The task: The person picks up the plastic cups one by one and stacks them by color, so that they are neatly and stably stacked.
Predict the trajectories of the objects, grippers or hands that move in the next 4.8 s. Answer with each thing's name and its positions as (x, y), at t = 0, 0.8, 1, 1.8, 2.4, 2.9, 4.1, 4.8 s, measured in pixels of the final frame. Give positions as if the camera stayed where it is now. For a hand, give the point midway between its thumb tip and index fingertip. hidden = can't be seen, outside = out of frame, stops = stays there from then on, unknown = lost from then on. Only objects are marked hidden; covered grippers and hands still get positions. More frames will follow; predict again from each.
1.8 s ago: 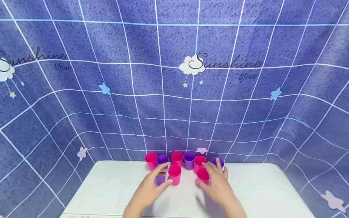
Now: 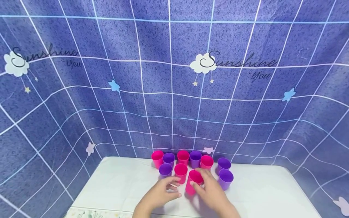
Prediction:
pink plastic cup: (194, 182) (180, 190) (180, 190) (173, 190) stops
pink plastic cup: (181, 173) (181, 173) (181, 173) (181, 173) (182, 174) (186, 170) (182, 176) (178, 181)
left hand: (177, 187) (175, 191) (174, 192) (170, 194) (171, 194) (170, 191) stops
right hand: (189, 176) (175, 185) (175, 185) (181, 177) (181, 181) (186, 176) (183, 181) (180, 186)

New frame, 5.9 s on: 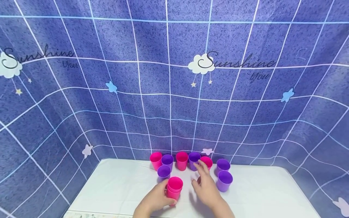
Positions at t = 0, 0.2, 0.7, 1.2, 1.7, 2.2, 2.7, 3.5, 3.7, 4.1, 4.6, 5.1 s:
pink plastic cup: (206, 163) (206, 163) (204, 166) (204, 166) (196, 171) (193, 169) (189, 172) (184, 176) (183, 177) (181, 180) (177, 182) (176, 183)
right hand: (189, 171) (192, 173) (194, 173) (196, 172) (193, 176) (193, 171) (190, 174) (183, 181) (181, 183) (179, 188) (177, 190) (177, 180)

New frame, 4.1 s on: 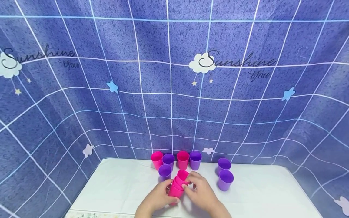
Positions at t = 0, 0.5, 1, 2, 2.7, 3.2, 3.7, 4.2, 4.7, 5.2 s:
pink plastic cup: (182, 179) (179, 181) (177, 182) (175, 184) (176, 185) (176, 185) (178, 183) stops
pink plastic cup: (182, 160) (182, 160) (182, 160) (182, 160) (182, 162) (181, 166) (182, 165) (185, 161) (183, 167) (179, 169)
right hand: (180, 187) (178, 189) (178, 179) (181, 164) (180, 165) (179, 168) (182, 166) (190, 161) (187, 165) (183, 171)

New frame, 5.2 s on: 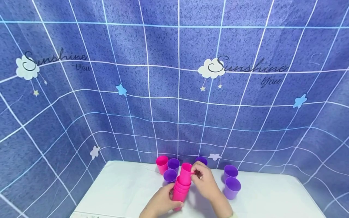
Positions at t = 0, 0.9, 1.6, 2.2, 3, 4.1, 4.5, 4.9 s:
pink plastic cup: (178, 199) (178, 200) (177, 204) stops
pink plastic cup: (181, 192) (179, 194) (178, 197) (176, 198) (176, 200) stops
pink plastic cup: (182, 187) (180, 189) (177, 193) (176, 194) (176, 197) stops
pink plastic cup: (185, 174) (181, 182) (177, 185) (176, 185) (176, 189) stops
left hand: (178, 197) (178, 197) (172, 198) (161, 194) (158, 182) (162, 201) (164, 204) (166, 208)
right hand: (189, 176) (183, 185) (180, 189) (177, 192) (176, 195) (166, 167) (161, 162) (158, 163)

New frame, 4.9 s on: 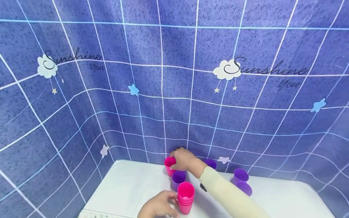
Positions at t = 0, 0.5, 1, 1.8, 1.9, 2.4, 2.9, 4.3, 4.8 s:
pink plastic cup: (185, 209) (186, 211) (186, 211) (185, 209) (185, 208) (183, 209) (184, 209) (186, 211) (178, 208)
pink plastic cup: (185, 203) (186, 205) (186, 205) (186, 201) (187, 201) (185, 201) (186, 202) (186, 205) (177, 203)
pink plastic cup: (186, 199) (186, 201) (186, 201) (188, 197) (188, 196) (187, 196) (188, 198) (187, 201) (176, 199)
pink plastic cup: (186, 191) (186, 193) (187, 193) (189, 189) (190, 188) (188, 189) (190, 192) (187, 198) (176, 196)
pink plastic cup: (170, 166) (168, 167) (167, 163) (184, 160) (188, 160) (199, 172) (199, 179) (187, 190) (175, 189)
left hand: (175, 209) (178, 211) (182, 208) (182, 206) (182, 206) (181, 205) (182, 206) (187, 200) (176, 201)
right hand: (167, 163) (168, 169) (166, 165) (185, 163) (189, 164) (202, 175) (201, 182) (191, 195) (225, 181)

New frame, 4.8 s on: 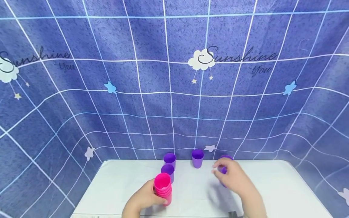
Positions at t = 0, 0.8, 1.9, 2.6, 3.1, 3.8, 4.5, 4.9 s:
purple plastic cup: (223, 173) (228, 177) (211, 176) (202, 176) (198, 179) (194, 180) stops
left hand: (164, 193) (157, 182) (182, 173) (194, 180) (194, 180) (192, 183) stops
right hand: (209, 170) (225, 176) (208, 174) (199, 175) (194, 178) (193, 176) (222, 154) (224, 159)

